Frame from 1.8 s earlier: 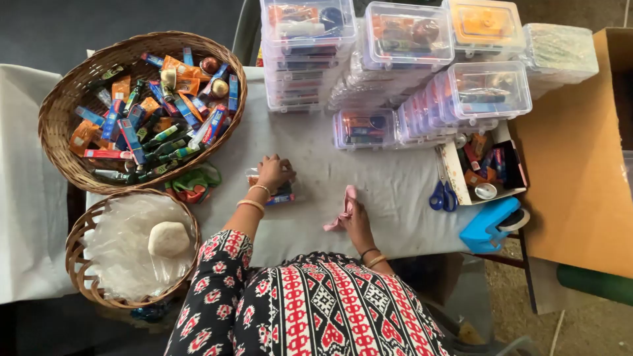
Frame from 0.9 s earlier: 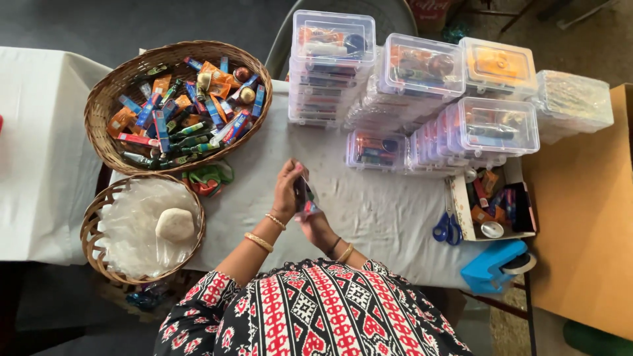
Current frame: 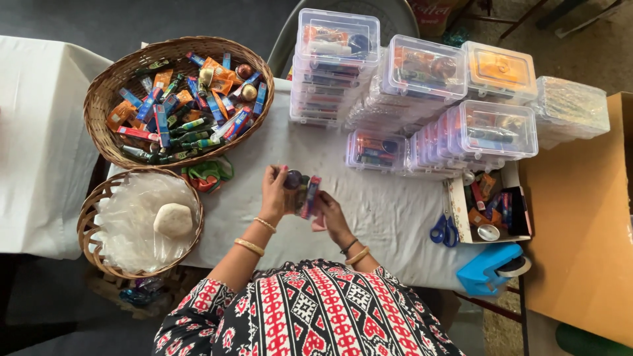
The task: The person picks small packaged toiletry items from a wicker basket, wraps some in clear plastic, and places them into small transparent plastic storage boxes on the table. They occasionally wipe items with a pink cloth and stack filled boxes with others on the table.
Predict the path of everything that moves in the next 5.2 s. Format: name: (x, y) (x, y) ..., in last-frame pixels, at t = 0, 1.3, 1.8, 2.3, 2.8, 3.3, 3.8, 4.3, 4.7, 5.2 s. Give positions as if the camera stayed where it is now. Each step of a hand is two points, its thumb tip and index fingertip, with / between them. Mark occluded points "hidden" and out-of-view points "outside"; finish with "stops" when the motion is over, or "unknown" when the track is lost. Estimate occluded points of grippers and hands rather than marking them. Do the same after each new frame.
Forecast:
plastic-wrapped toiletry packet: (301, 195) (281, 195) (279, 183) (275, 175) (286, 180) stops
pink cloth: (318, 217) (342, 236) (340, 235) (340, 233) (341, 235) (360, 222) (372, 225) (372, 225) (372, 225) (370, 237)
left hand: (284, 167)/(285, 171) (289, 175)/(289, 172) (305, 163)/(303, 142) (306, 185)/(299, 160) (337, 232)/(344, 219) (338, 221)/(343, 209) (335, 220)/(341, 199) (330, 229)/(333, 211) (336, 230)/(340, 217) (357, 230)/(359, 220)
right hand: (315, 199)/(310, 195) (344, 230)/(341, 227) (339, 231)/(338, 226) (340, 228)/(339, 224) (350, 216)/(340, 207) (599, 235)/(595, 232) outside unknown

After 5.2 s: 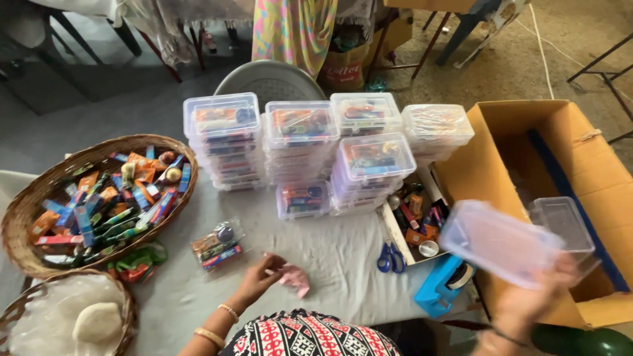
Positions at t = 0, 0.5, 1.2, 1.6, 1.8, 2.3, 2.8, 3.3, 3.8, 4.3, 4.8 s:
pink cloth: (294, 279) (264, 268) (251, 259) (223, 273) (227, 290) (219, 264) (236, 286) (227, 283) (222, 234) (216, 298) (261, 276)
clear plastic box with hinged lid: (500, 243) (244, 268) (216, 293) (210, 286) (220, 275) (221, 293) (220, 281) (218, 271) (220, 282) (205, 263) (226, 267)
left hand: (281, 274)/(283, 264) (220, 288)/(211, 260) (191, 300)/(190, 275) (211, 288)/(212, 265) (204, 283)/(203, 261) (219, 287)/(228, 266) (222, 264)/(205, 241) (209, 262)/(204, 234) (212, 270)/(223, 239) (211, 254)/(179, 233) (159, 272)/(186, 243)
right hand: (540, 269)/(560, 257) (281, 273)/(282, 250) (253, 268)/(252, 259) (197, 283)/(197, 256) (202, 314)/(201, 282) (218, 265)/(216, 251) (233, 276)/(235, 261) (233, 257)/(222, 249) (242, 230)/(227, 230) (223, 276)/(220, 260) (273, 256)/(263, 250)

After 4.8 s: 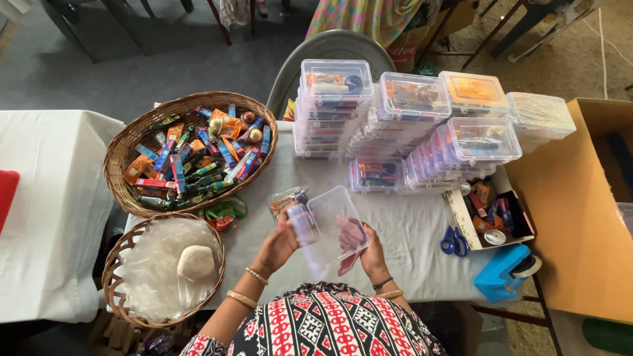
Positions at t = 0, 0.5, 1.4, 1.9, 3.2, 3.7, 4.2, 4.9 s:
pink cloth: (349, 243) (348, 223) (341, 215) (339, 218) (320, 223) (307, 234) (335, 231) (362, 225)
clear plastic box with hinged lid: (327, 229) (328, 236) (331, 245) (329, 242) (323, 221) (312, 215) (304, 214) (319, 233)
left hand: (283, 225)/(296, 202) (299, 232)/(311, 214) (310, 231)/(314, 215) (303, 234)/(305, 214) (305, 226)/(303, 212) (291, 218)/(289, 208) (281, 215)/(282, 208) (287, 226)/(293, 213)
right hand: (366, 226)/(350, 220) (359, 213)/(348, 207) (323, 228)/(321, 208) (340, 232)/(336, 225) (320, 246)/(315, 231) (303, 255)/(296, 241) (334, 244)/(330, 236) (369, 225)/(365, 215)

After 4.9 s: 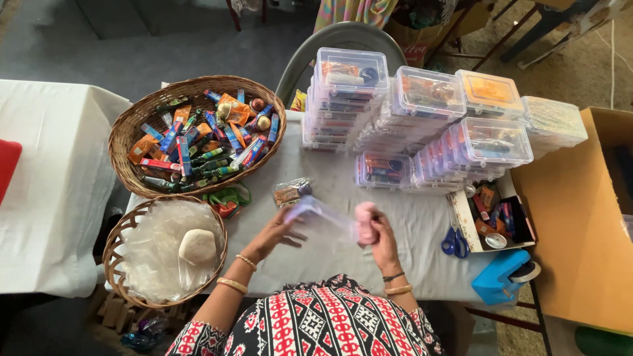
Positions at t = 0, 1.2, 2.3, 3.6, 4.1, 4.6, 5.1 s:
pink cloth: (365, 222) (303, 239) (342, 212) (304, 223) (336, 210) (333, 206) (351, 231)
clear plastic box with hinged lid: (322, 227) (326, 258) (315, 222) (296, 199) (312, 215) (317, 229) (299, 243)
left hand: (291, 218)/(297, 206) (314, 235)/(324, 222) (291, 211)/(292, 210) (267, 198)/(273, 196) (278, 203)/(291, 204) (299, 219)/(301, 221) (280, 231)/(279, 230)
right hand: (373, 223)/(369, 212) (316, 239)/(303, 240) (339, 216)/(341, 204) (299, 246)/(292, 237) (349, 205)/(347, 194) (329, 211)/(320, 201) (356, 224)/(348, 221)

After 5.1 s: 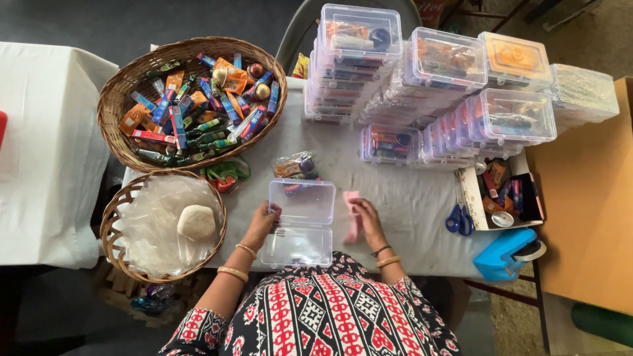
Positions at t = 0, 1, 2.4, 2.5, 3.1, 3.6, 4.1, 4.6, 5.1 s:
plastic-wrapped toiletry packet: (296, 171) (295, 172) (302, 191) (311, 190) (314, 192) stops
pink cloth: (351, 216) (365, 177) stops
clear plastic box with hinged lid: (299, 222) (358, 214) (309, 176) (310, 174) stops
left hand: (279, 211)/(279, 210) (308, 163)/(301, 148) (310, 168)/(307, 166) (322, 167)/(317, 165) (334, 183)/(331, 178) (310, 196)/(311, 179) (313, 202)/(306, 179) stops
right hand: (357, 204)/(350, 201) (382, 218)/(379, 212) (336, 205)/(333, 207) (346, 202)/(348, 202) (345, 204)/(345, 200) (347, 192)/(351, 183) (325, 200)/(323, 173) (333, 200)/(327, 174) (335, 189)/(333, 179)

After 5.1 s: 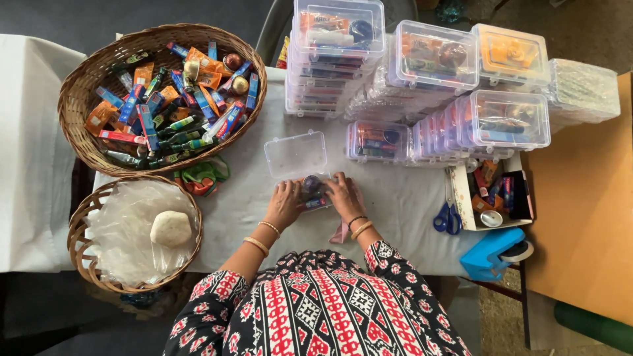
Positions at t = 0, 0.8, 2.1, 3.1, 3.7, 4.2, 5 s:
plastic-wrapped toiletry packet: (308, 193) (304, 193) (306, 195) (307, 195) (304, 198) (306, 201) (319, 175)
pink cloth: (347, 210) (347, 210) (347, 210) (305, 191) (326, 193) (330, 209) (320, 206)
clear plastic box with hinged lid: (301, 172) (302, 174) (307, 196) (309, 197) (305, 198) (306, 202) (319, 178)
left hand: (304, 206)/(298, 182) (286, 171)/(266, 150) (292, 214)/(277, 194) (296, 209)/(282, 184) (296, 213)/(287, 186) (284, 213)/(279, 189) (297, 186)/(293, 177)
right hand: (327, 193)/(324, 182) (324, 197)/(323, 186) (329, 202)/(335, 194) (299, 199)/(307, 176) (325, 185)/(328, 168) (329, 178)/(322, 187) (334, 176)/(324, 172)

